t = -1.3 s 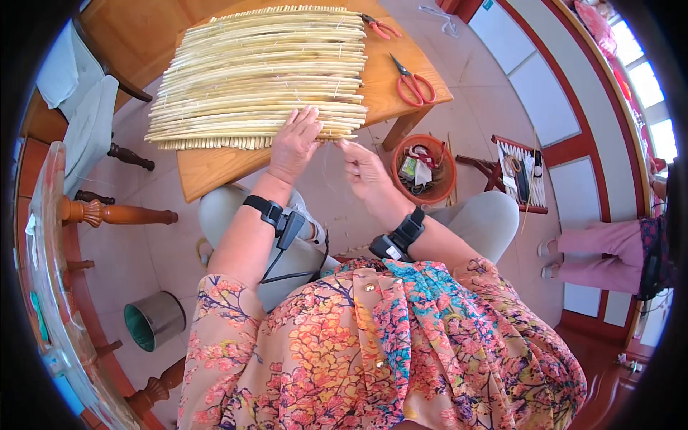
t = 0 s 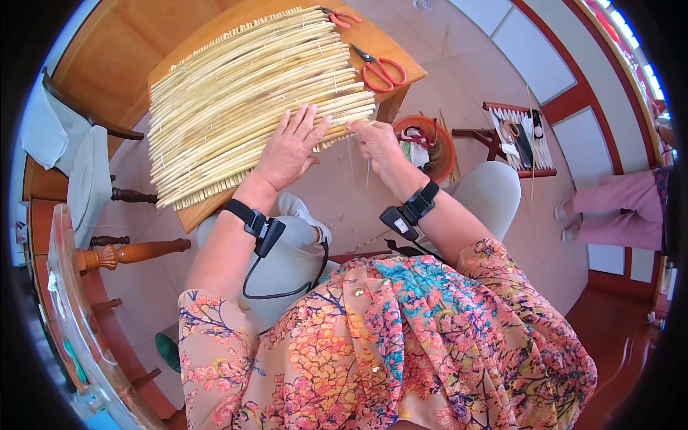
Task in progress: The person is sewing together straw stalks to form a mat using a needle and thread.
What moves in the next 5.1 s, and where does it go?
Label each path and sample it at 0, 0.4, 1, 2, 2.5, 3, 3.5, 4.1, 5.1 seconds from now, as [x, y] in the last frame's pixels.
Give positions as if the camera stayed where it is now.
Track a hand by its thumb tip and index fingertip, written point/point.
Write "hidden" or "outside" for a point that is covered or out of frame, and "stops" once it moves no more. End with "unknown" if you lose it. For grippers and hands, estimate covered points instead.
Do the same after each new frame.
straw stalk mat: [256, 99] [260, 100] [261, 106] [263, 104] [279, 53] [257, 19] [258, 15] [255, 20] [252, 26]
needle with white thread: [348, 131] [347, 136] [361, 149] [350, 152] [378, 91] [331, 39] [315, 13] outside outside
left hand: [315, 159]/[329, 115] [313, 157]/[324, 111] [301, 143]/[317, 112] [290, 141]/[329, 124] [255, 107]/[303, 57] [213, 54]/outside [221, 49]/outside [220, 51]/outside [219, 56]/outside
right hand: [350, 121]/[354, 126] [349, 123]/[354, 129] [366, 152]/[359, 153] [352, 153]/[352, 150] [381, 101]/[378, 103] [349, 42]/[347, 43] [328, 23]/[320, 30] outside/[332, 8] outside/[352, 2]

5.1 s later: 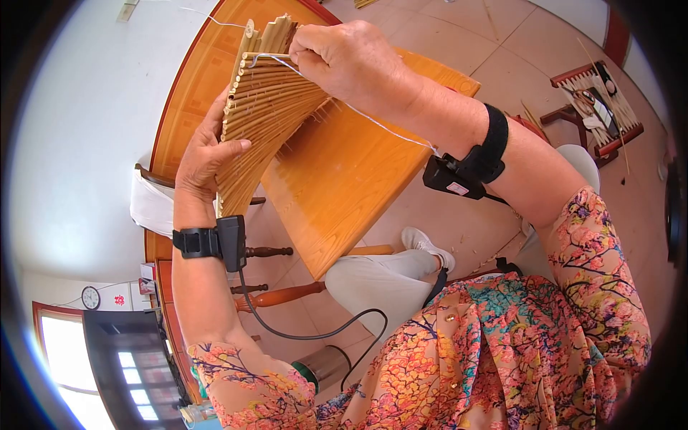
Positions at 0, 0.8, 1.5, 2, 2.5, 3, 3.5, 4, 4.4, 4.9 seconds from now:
straw stalk mat: [267, 107] [271, 112] [272, 114] [268, 120] [265, 152] [280, 111] [295, 79] [284, 106] [297, 126] [315, 162]
needle with white thread: [282, 57] [289, 64] [297, 47] [268, 79] [211, 121] [282, 36] [204, 141] [252, 47] [347, 69] [409, 156]
left hand: [249, 140]/[243, 82] [255, 148]/[247, 89] [255, 148]/[247, 90] [258, 148]/[254, 88] [264, 155]/[263, 109] [263, 150]/[258, 90] [268, 137]/[260, 102] [269, 149]/[267, 89] [301, 163]/[302, 102] [358, 186]/[366, 140]
right hand: [301, 47]/[309, 54] [301, 50]/[309, 52] [314, 48]/[318, 48] [276, 84]/[281, 94] [220, 104]/[227, 104] [278, 11]/[283, 26] [230, 131]/[230, 128] [233, 4]/[242, 16] [302, 20]/[301, 34] [419, 128]/[413, 134]

